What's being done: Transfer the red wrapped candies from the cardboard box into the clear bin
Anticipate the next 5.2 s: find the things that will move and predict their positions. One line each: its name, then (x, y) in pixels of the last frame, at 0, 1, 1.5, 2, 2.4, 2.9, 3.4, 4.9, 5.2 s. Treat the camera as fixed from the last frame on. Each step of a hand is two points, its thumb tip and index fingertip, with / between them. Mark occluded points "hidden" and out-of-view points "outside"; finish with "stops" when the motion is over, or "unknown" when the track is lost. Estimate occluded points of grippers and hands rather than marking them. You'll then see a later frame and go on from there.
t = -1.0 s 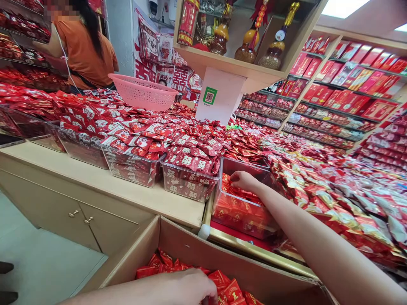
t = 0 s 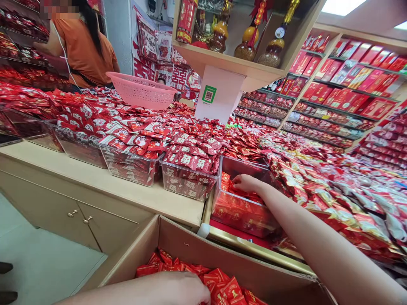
red wrapped candies: hidden hidden hidden hidden hidden (233, 299) outside hidden hidden
right hand: (234, 187)/(233, 185) (233, 174)/(233, 172) unknown

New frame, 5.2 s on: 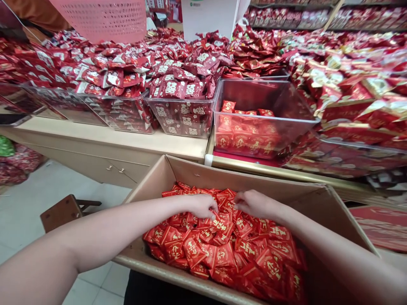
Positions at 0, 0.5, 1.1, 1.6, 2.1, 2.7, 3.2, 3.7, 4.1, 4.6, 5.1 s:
red wrapped candies: hidden (223, 200) (218, 192) (240, 86) (242, 111) (238, 108) hidden hidden hidden hidden hidden
red wrapped candies: hidden hidden hidden hidden hidden hidden hidden hidden (220, 202) (226, 193) (220, 187)
left hand: (214, 220)/(216, 218) (225, 200)/(223, 199) (216, 167)/(219, 182) (221, 189)/(221, 194) (218, 208)/(218, 210) (213, 211)/(214, 214) (204, 216)/(206, 213) (201, 249)/(195, 234) (218, 194)/(215, 194) (224, 183)/(217, 184) (220, 171)/(220, 186)
right hand: (238, 206)/(238, 207) (225, 210)/(226, 209) (222, 206)/(217, 194) (239, 83)/(238, 80) (241, 111)/(246, 111) (245, 119)/(245, 120) (232, 104)/(237, 108) (219, 249)/(220, 244) (227, 200)/(224, 200) (239, 210)/(235, 204) (231, 188)/(233, 198)

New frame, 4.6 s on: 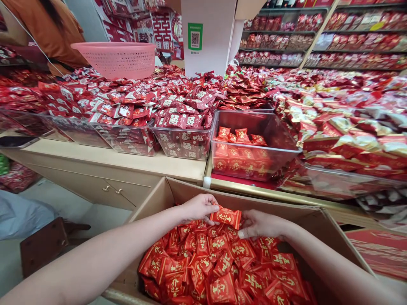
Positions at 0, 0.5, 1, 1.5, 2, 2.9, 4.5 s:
red wrapped candies: (226, 217) (220, 211) (216, 221) (235, 123) (233, 137) (238, 142) hidden
left hand: (224, 207)/(217, 208) (220, 195)/(220, 209) (222, 214)/(221, 206) (214, 192)/(217, 208) (217, 203)/(215, 213) (222, 222)/(215, 223) (207, 228)/(213, 220)
right hand: (240, 237)/(236, 229) (231, 213)/(233, 222) (224, 235)/(232, 229) (236, 125)/(247, 123) (229, 150)/(236, 152) (234, 142)/(236, 138) (229, 241)/(222, 218)

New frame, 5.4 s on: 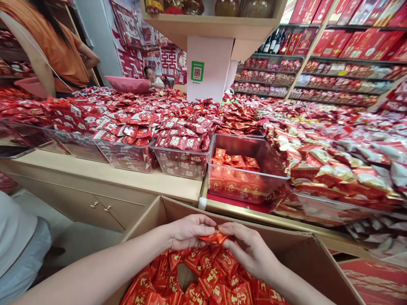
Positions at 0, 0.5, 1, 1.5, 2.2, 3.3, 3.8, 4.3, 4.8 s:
red wrapped candies: (214, 238) (211, 233) (227, 145) hidden hidden hidden hidden hidden hidden
left hand: (215, 231)/(216, 226) (207, 207)/(212, 215) (211, 218)/(210, 226) (214, 239)/(212, 238) (210, 244)/(210, 243) (193, 279)/(195, 267) outside/(190, 290) (213, 239)/(212, 236) (221, 231)/(219, 225)
right hand: (226, 245)/(218, 233) (221, 253)/(226, 249) (231, 149)/(232, 147) (231, 158)/(230, 159) (236, 166)/(235, 163) (203, 221)/(203, 221) (213, 300)/(207, 262) (219, 264)/(214, 250) (216, 244)/(217, 236)

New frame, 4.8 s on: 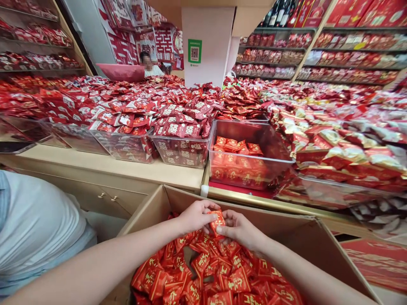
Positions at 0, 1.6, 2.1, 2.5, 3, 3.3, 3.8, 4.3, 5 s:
red wrapped candies: (217, 223) hidden hidden hidden (218, 237) (215, 220) (213, 218) (217, 219) hidden
left hand: (222, 216)/(221, 210) (203, 244)/(206, 235) (190, 253)/(193, 246) (197, 251)/(199, 244) (220, 247)/(216, 238) (221, 222)/(218, 221) (217, 206)/(216, 215) (209, 196)/(217, 207) (214, 209)/(213, 220)

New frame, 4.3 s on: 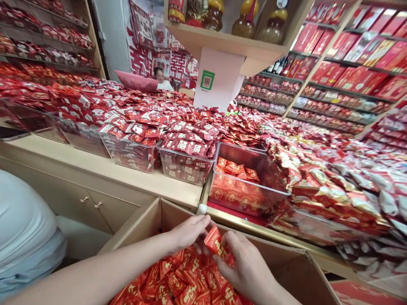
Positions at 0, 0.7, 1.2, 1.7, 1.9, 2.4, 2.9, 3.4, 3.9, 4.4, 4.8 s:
left hand: (211, 216)/(216, 230) (212, 232)/(209, 244) (209, 248)/(206, 260) (208, 253)/(204, 259) (207, 255)/(204, 259) (206, 262)/(205, 262) (205, 264)/(203, 263) (203, 270)/(202, 264) outside/(181, 297) outside (226, 260)/(221, 244)

